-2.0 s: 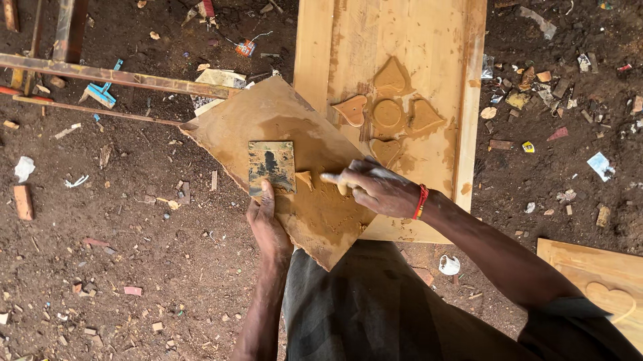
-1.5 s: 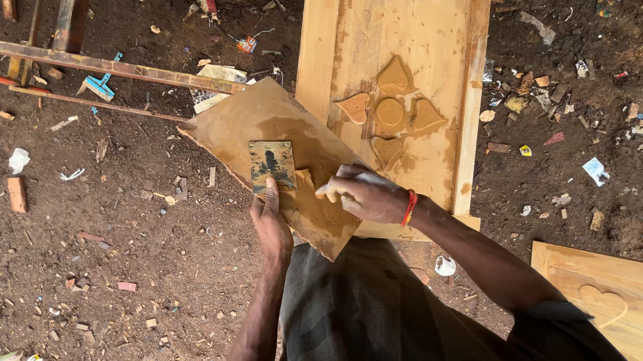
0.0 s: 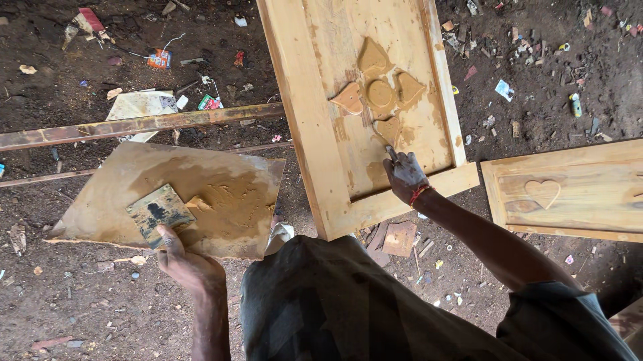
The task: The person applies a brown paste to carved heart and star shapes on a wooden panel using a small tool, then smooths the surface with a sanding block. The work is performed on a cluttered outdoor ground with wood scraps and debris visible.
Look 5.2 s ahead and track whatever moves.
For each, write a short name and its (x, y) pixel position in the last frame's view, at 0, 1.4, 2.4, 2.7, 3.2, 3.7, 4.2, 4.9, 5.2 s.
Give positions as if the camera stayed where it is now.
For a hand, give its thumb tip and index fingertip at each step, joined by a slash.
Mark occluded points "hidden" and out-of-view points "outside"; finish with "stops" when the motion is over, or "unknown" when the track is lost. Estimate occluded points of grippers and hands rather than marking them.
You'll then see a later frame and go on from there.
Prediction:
flat mixing board with brown paste: (176, 201) (173, 193) (176, 179) (176, 172) (177, 165) (188, 162) (189, 178) (177, 176) (187, 181)
small square metal scraper: (161, 215) (157, 206) (156, 194) (157, 186) (155, 180) (165, 176) (168, 190) (153, 191) (163, 197)
left hand: (158, 228)/(185, 225) (154, 219)/(179, 217) (160, 208)/(190, 211) (159, 205)/(197, 211) (159, 200)/(187, 202) (170, 194)/(195, 200) (180, 203)/(198, 202) (181, 212)/(151, 204) (177, 216)/(191, 209)
right hand: (392, 172)/(391, 166) (396, 168)/(392, 159) (404, 169)/(405, 159) (398, 164)/(401, 160) (397, 159)/(399, 152) (361, 155)/(359, 147) (365, 154)/(364, 150) (359, 164)/(356, 152) (368, 174)/(365, 166)

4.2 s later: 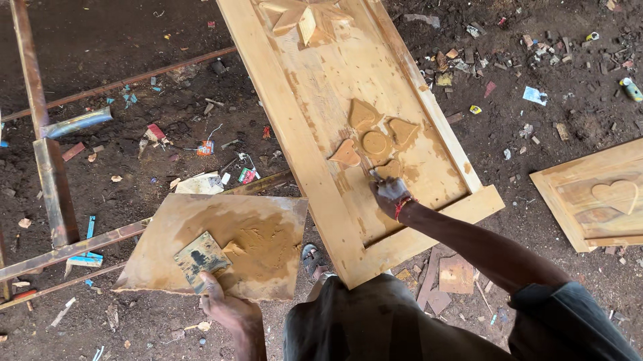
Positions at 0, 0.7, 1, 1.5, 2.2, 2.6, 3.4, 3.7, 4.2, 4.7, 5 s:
flat mixing board with brown paste: (219, 247) (211, 247) (216, 251) (246, 244) (242, 251) (231, 244) (234, 209) (249, 190) (284, 151) (283, 137) (282, 138)
small square metal scraper: (203, 261) (193, 264) (198, 268) (231, 257) (213, 261) (199, 250) (206, 209) (225, 191) (265, 149) (267, 139) (268, 140)
left hand: (213, 270)/(230, 266) (216, 279)/(193, 275) (209, 282)/(223, 274) (231, 279)/(249, 271) (217, 276)/(233, 270) (201, 267)/(220, 264) (211, 225)/(222, 219) (228, 206)/(229, 198) (262, 160)/(258, 154) (261, 150)/(262, 145) (261, 151)/(262, 144)
right hand: (381, 193)/(379, 189) (378, 204)/(373, 193) (388, 212)/(384, 204) (342, 235)/(336, 230) (326, 224)/(317, 221) (365, 205)/(358, 203) (382, 198)/(373, 194) (412, 200)/(410, 196) (410, 195)/(409, 187) (397, 214)/(402, 204) (417, 205)/(422, 204)

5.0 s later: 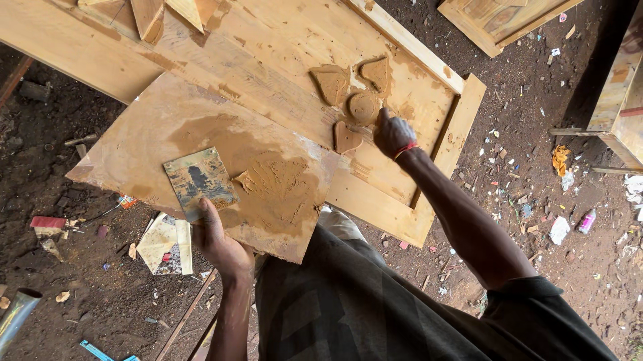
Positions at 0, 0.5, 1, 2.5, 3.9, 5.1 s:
flat mixing board with brown paste: (213, 168) (206, 166) (212, 174) (219, 208) (225, 222) (227, 221)
small square metal scraper: (200, 183) (195, 183) (197, 189) (198, 224) (204, 244) (208, 241)
left hand: (203, 204)/(196, 188) (200, 204)/(194, 189) (199, 209)/(198, 193) (206, 244)/(201, 225) (212, 263)/(218, 252) (215, 264)/(214, 245)
right hand: (380, 125)/(383, 121) (390, 162)/(387, 153) (351, 132)/(356, 122) (368, 152)/(354, 143) (364, 138)/(357, 110) (345, 150)/(333, 124)

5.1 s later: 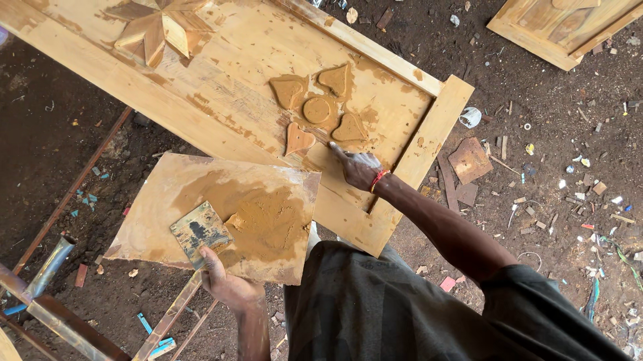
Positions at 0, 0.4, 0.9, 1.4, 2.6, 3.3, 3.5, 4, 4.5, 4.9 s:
flat mixing board with brown paste: (219, 219) (211, 223) (207, 224) (211, 230) (214, 225) (213, 210) (220, 214) (237, 236) (267, 230) (278, 219)
small square metal scraper: (201, 234) (193, 239) (191, 240) (193, 247) (196, 242) (196, 226) (203, 230) (221, 256) (254, 252) (264, 239)
left hand: (201, 252)/(210, 238) (193, 258)/(205, 245) (191, 259)/(202, 245) (194, 265)/(205, 249) (201, 262)/(210, 248) (197, 244)/(202, 229) (204, 249)/(211, 239) (230, 271)/(245, 264) (263, 271)/(277, 259) (279, 261)/(295, 248)
right hand: (352, 164)/(340, 139) (355, 161)/(353, 145) (358, 163)/(358, 143) (348, 154)/(336, 135) (389, 153)/(378, 147) (371, 149)/(374, 142) (392, 137)/(393, 129) (430, 170)/(422, 161) (423, 175)/(417, 171) (429, 167)/(418, 154)

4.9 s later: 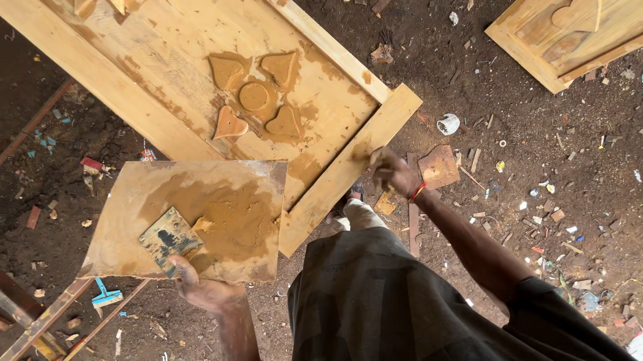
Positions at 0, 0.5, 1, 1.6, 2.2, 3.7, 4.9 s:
flat mixing board with brown paste: (189, 221) (184, 213) (179, 211) (179, 200) (207, 225) (213, 274) (225, 285)
small square metal scraper: (170, 241) (163, 232) (159, 231) (161, 222) (194, 252) (212, 301) (223, 311)
left hand: (179, 265)/(210, 249) (164, 255)/(177, 232) (159, 253)/(173, 236) (165, 241)/(180, 219) (199, 273)/(222, 255) (224, 313)/(236, 289) (233, 323)/(240, 300)
right hand: (380, 172)/(371, 157) (386, 162)/(382, 156) (404, 141)/(405, 136) (479, 66)/(479, 52) (313, 132)/(317, 130) (323, 167)/(301, 164) (321, 149)/(297, 150)

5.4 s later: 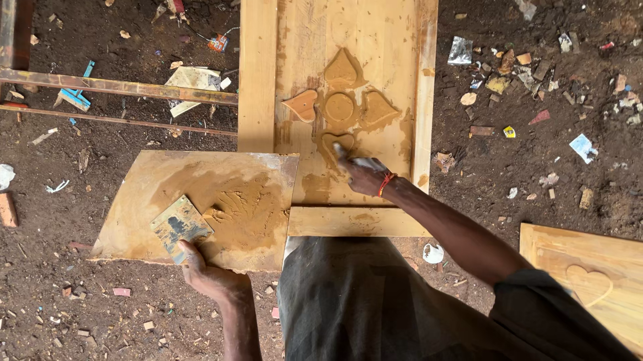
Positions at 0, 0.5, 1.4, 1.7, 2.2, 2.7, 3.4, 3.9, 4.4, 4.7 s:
flat mixing board with brown paste: (201, 211) (201, 214) (204, 216) (192, 228) (192, 227) (205, 228) (198, 230) (194, 235) (196, 233) (205, 229)
small square metal scraper: (182, 229) (180, 232) (182, 233) (172, 247) (176, 246) (179, 244) (174, 245) (171, 251) (170, 252) (180, 246)
left hand: (181, 247)/(209, 247) (180, 249)/(204, 240) (179, 250)/(204, 244) (172, 265)/(189, 250) (175, 259)/(201, 255) (180, 262)/(189, 239) (178, 261)/(188, 242) (176, 268)/(188, 251) (178, 269)/(194, 250) (189, 262)/(205, 250)
right hand: (357, 176)/(339, 147) (347, 175)/(338, 154) (352, 151)/(334, 129) (367, 150)/(352, 134) (370, 155)/(352, 134) (356, 132)/(347, 104) (339, 139)/(332, 122) (369, 140)/(349, 125) (345, 119)/(334, 110) (346, 116)/(334, 107)

